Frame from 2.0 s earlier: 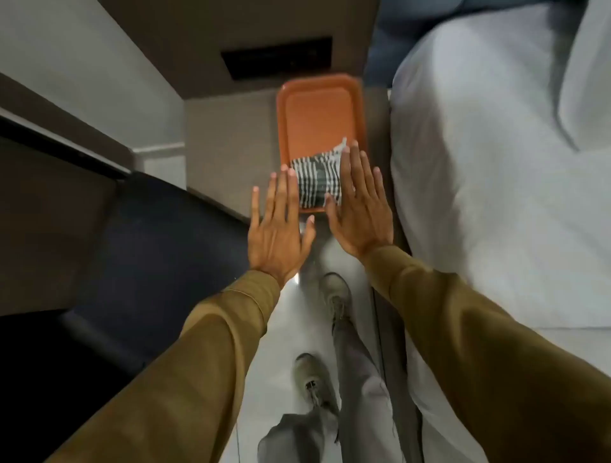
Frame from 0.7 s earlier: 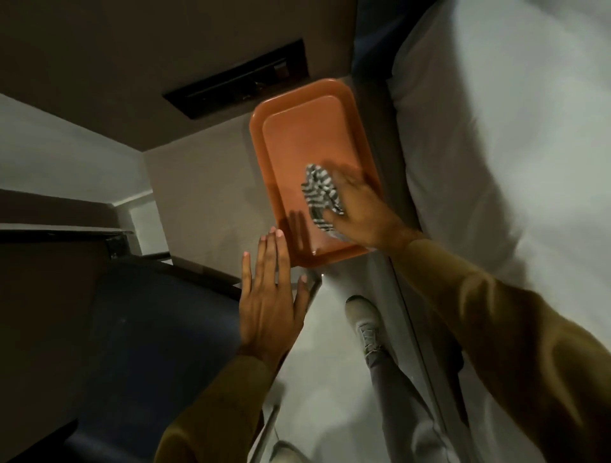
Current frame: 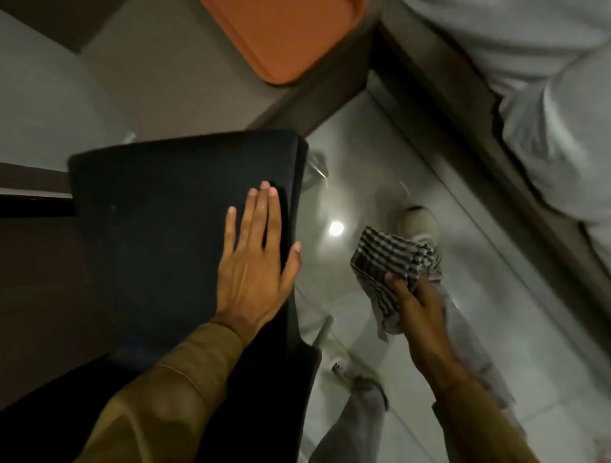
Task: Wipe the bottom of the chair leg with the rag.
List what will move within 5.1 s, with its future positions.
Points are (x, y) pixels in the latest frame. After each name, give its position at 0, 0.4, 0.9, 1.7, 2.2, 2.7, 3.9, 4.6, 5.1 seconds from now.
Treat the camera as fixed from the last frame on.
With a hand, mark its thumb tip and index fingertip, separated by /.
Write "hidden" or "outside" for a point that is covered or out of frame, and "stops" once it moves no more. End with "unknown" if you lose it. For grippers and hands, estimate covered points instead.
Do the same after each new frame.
black and white checkered rag: (391, 270) (369, 337) (318, 326) (320, 326) (322, 320) (318, 325) (316, 326) (319, 321) (314, 337)
left hand: (293, 241)/(266, 190) (321, 263)/(290, 223) (323, 264)/(287, 225) (322, 262)/(287, 225) (321, 262)/(289, 225) (322, 263)/(288, 225) (321, 261)/(290, 223) stops
right hand: (388, 277)/(384, 263) (367, 356)/(367, 347) (331, 329)/(328, 318) (332, 325)/(328, 312) (336, 317)/(326, 310) (333, 326)/(333, 316) (329, 328)/(330, 315) (326, 321)/(321, 315) (325, 337)/(320, 353)

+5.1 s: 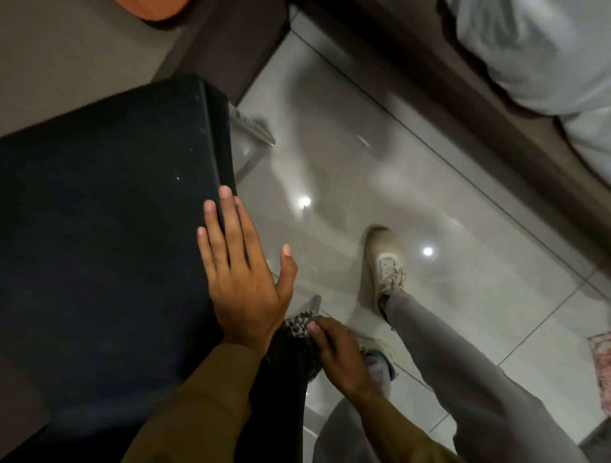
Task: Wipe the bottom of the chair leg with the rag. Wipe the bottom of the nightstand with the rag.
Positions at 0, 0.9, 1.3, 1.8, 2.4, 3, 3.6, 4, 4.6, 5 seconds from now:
black and white checkered rag: (301, 327) (227, 95) (238, 113) (238, 111) (235, 106) (232, 108) (234, 106) (209, 61) (214, 77) (232, 96)
left hand: (276, 240)/(227, 201) (198, 36)/(165, 2) (199, 27)/outside (195, 39)/outside (194, 38)/(159, 4) (195, 41)/(161, 5) (193, 37)/outside (188, 34)/outside (189, 32)/outside (189, 35)/(166, 5)
right hand: (312, 325)/(312, 343) (241, 100)/(225, 91) (247, 95)/(253, 104) (247, 101)/(239, 103) (245, 97)/(242, 107) (244, 96)/(241, 103) (246, 99)/(245, 107) (226, 70)/(217, 55) (230, 80)/(228, 88) (240, 96)/(232, 113)

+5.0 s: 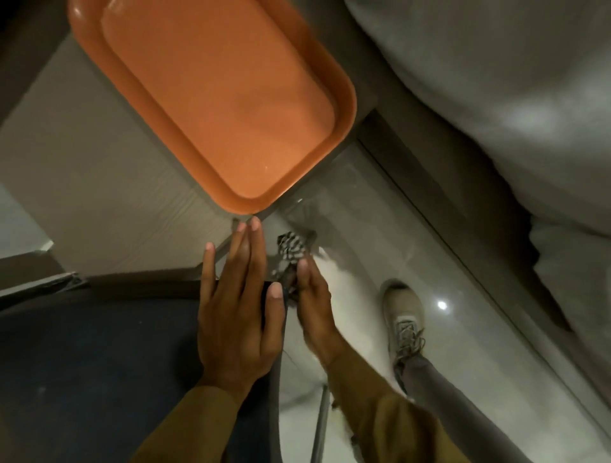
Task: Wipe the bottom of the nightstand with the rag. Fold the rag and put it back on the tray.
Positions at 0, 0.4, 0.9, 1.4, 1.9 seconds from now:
black and white checkered rag: (291, 250) (292, 295) (277, 190) (258, 149) (234, 125)
left hand: (271, 276)/(254, 225) (263, 270)/(249, 222) (216, 177)/(264, 167) (215, 166)/(226, 169) (269, 176)/(195, 128)
right hand: (300, 259)/(287, 259) (306, 281)/(293, 281) (284, 73)/(240, 141) (252, 96)/(259, 76) (291, 156)/(256, 119)

